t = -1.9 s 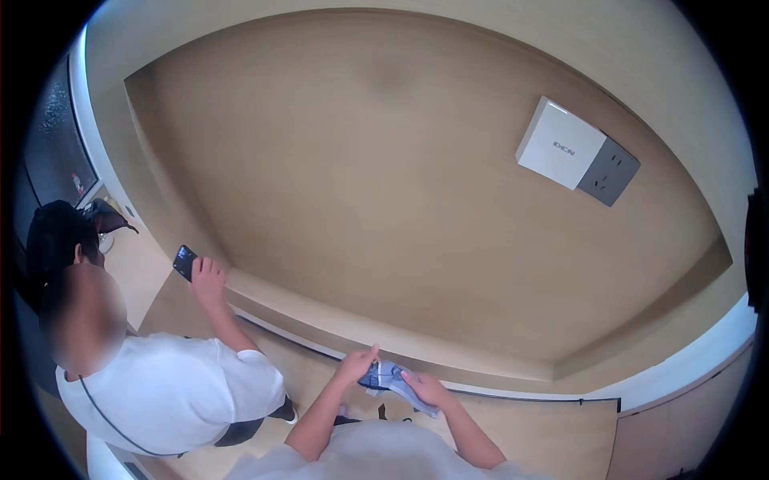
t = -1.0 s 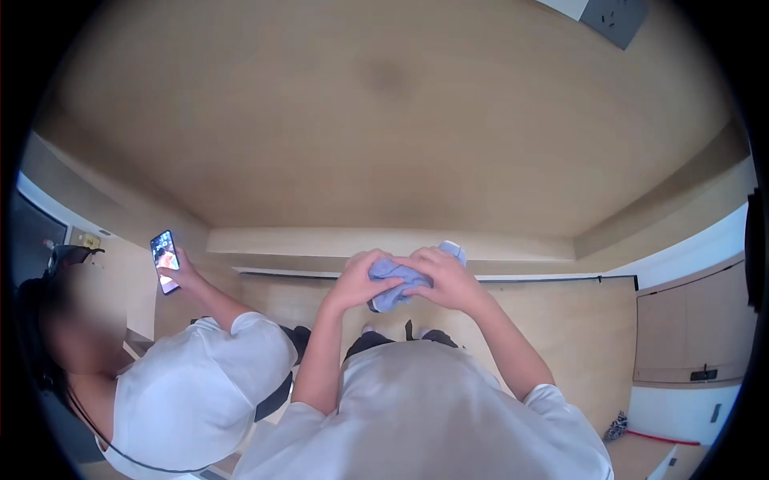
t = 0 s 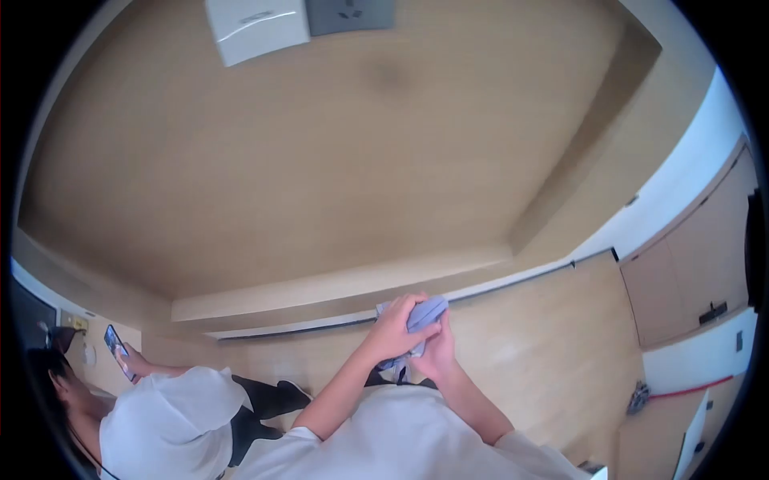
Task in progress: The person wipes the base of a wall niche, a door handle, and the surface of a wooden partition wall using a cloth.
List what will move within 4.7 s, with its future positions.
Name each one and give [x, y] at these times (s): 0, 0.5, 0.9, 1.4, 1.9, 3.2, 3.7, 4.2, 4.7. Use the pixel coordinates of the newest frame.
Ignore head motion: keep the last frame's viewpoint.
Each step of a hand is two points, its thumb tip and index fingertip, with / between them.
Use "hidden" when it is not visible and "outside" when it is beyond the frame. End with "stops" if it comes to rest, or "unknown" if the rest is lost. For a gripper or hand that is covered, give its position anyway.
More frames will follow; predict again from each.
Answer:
blue patterned cloth: [418, 322] [548, 240] [404, 145] [351, 246] [324, 208] [512, 305] [580, 176] [622, 168] [639, 172]
left hand: [432, 326]/[423, 303] [349, 281]/[356, 286] [329, 281]/[335, 285] [337, 291]/[334, 279] [329, 289]/[323, 275] [456, 254]/[465, 237] [547, 162]/[529, 140] [561, 179]/[537, 149] [579, 172]/[559, 150]
right hand: [446, 309]/[419, 296] [553, 261]/[575, 233] [396, 166]/[389, 140] [350, 272]/[338, 269] [311, 232]/[298, 233] [535, 305]/[523, 292] [564, 175]/[585, 172] [610, 165]/[628, 169] [630, 169]/[647, 170]

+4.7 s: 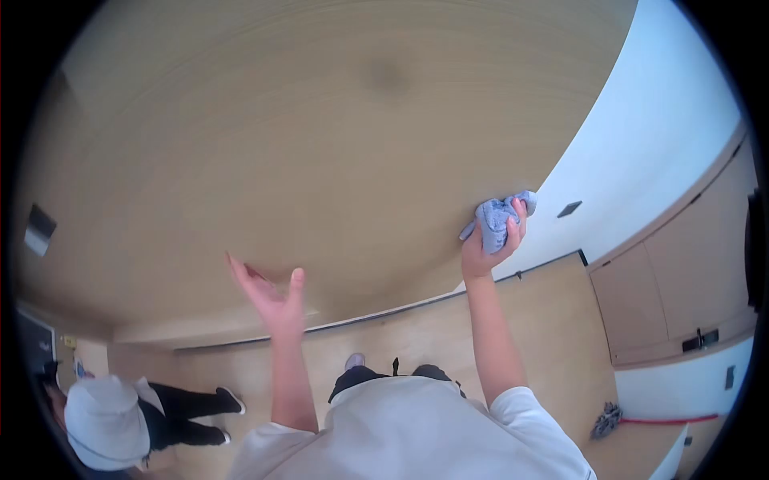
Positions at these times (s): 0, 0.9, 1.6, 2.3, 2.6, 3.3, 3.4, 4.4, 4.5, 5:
blue patterned cloth: [497, 220] [487, 223] [488, 221] [486, 229] [323, 254] [257, 277] [253, 277] [374, 265] [417, 255] [489, 241]
left hand: [298, 271]/[248, 255] outside outside [352, 349]/[347, 336] [300, 292]/[276, 275] [319, 305]/[297, 279] [318, 308]/[296, 281] [268, 301]/[253, 272] [258, 297]/[245, 269] [244, 280]/[242, 258]
right hand: [482, 213]/[508, 218] [474, 218]/[495, 221] [474, 214]/[494, 221] [470, 226]/[490, 221] [319, 260]/[303, 259] [265, 285]/[236, 287] [262, 285]/[234, 286] [386, 254]/[400, 232] [430, 242]/[450, 220] [502, 230]/[527, 208]

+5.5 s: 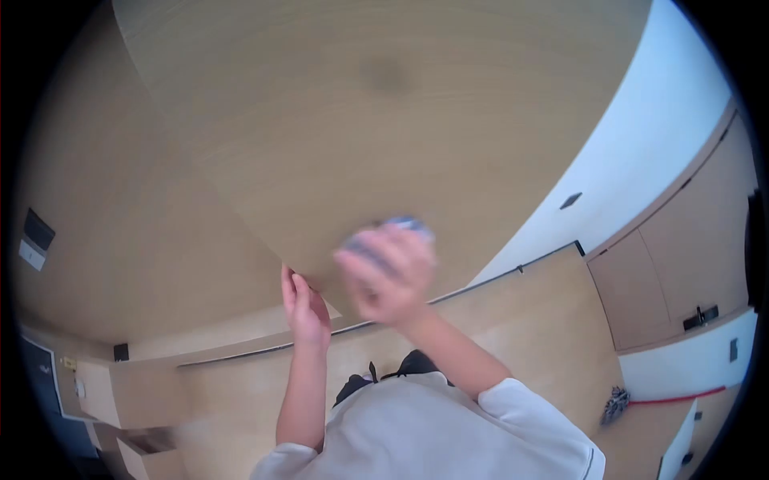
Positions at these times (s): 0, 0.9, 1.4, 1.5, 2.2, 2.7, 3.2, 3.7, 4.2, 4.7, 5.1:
blue patterned cloth: [387, 244] [428, 347] [401, 351] [401, 347] [534, 276] [329, 257] [518, 203] [318, 257] [518, 203] [537, 197] [539, 192]
left hand: [294, 275]/[287, 253] [414, 327]/[420, 318] [394, 338]/[408, 328] [395, 333]/[407, 323] [306, 323]/[258, 264] [273, 285]/[270, 250] [313, 266]/[280, 243] [249, 296]/[267, 238] [284, 257]/[295, 250] [280, 264]/[294, 275] [282, 266]/[298, 277]
right hand: [360, 266]/[344, 255] [447, 337]/[460, 316] [408, 359]/[415, 338] [423, 356]/[430, 336] [520, 261]/[570, 250] [313, 277]/[292, 269] [521, 208]/[538, 188] [282, 282]/[276, 274] [512, 206]/[520, 186] [553, 194]/[567, 177] [558, 187]/[571, 174]

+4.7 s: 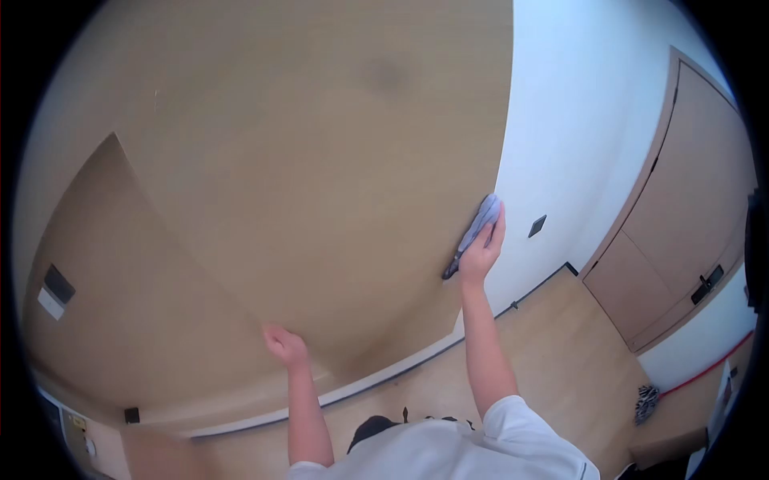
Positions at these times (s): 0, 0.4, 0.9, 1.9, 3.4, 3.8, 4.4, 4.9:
blue patterned cloth: [476, 230] [470, 225] [307, 302] [481, 225] [308, 372] [312, 383] [359, 373] [341, 319]
left hand: [268, 324]/[282, 333] [269, 324]/[286, 334] [274, 325]/[288, 313] [275, 316]/[262, 304] [296, 371]/[301, 353] [312, 378]/[312, 368] [286, 367]/[274, 341] [273, 360]/[252, 330]
right hand: [490, 223]/[500, 204] [485, 216]/[497, 201] [289, 322]/[272, 312] [489, 217]/[499, 197] [308, 390]/[299, 376] [351, 396]/[333, 383] [354, 371]/[373, 348] [350, 327]/[334, 315]

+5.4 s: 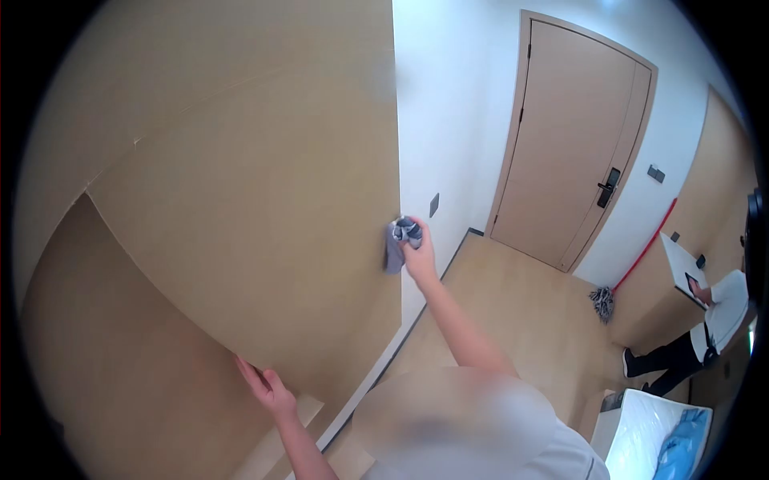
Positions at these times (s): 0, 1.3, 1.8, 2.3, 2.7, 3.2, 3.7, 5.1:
blue patterned cloth: [402, 241] [288, 368] [294, 394] [261, 372] [314, 305] [403, 233] [333, 288] [262, 383]
left hand: [264, 369]/[237, 352] [316, 396]/[262, 374] [305, 419]/[270, 392] [305, 392]/[266, 369] [279, 372]/[243, 361] [270, 377]/[245, 372] [264, 388]/[246, 375] [266, 394]/[238, 374]
right hand: [399, 234]/[411, 216] [298, 373]/[290, 343] [295, 400]/[288, 369] [267, 377]/[255, 367] [323, 311]/[314, 292] [404, 226]/[408, 214] [342, 298]/[339, 273] [277, 385]/[263, 385]

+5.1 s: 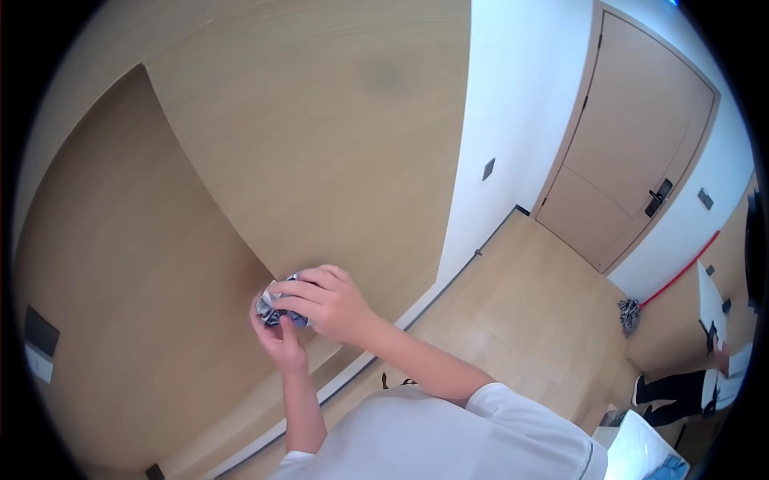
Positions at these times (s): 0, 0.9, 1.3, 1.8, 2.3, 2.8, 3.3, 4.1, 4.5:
blue patterned cloth: [282, 305] [288, 317] [301, 308] [334, 338] [370, 298] [309, 305] [377, 241] [431, 223] [328, 306]
left hand: [284, 317]/[259, 294] [283, 323]/[260, 311] [285, 306]/[276, 298] [322, 336]/[317, 331] [286, 309]/[264, 286] [305, 317]/[301, 297] [303, 316]/[276, 310] [334, 309]/[285, 292] [317, 316]/[291, 299]
right hand: [298, 308]/[282, 305] [304, 316]/[300, 286] [304, 305]/[299, 295] [338, 352]/[343, 321] [370, 306]/[380, 287] [316, 309]/[314, 303] [379, 238]/[392, 227] [422, 231]/[438, 218] [335, 326]/[332, 297]

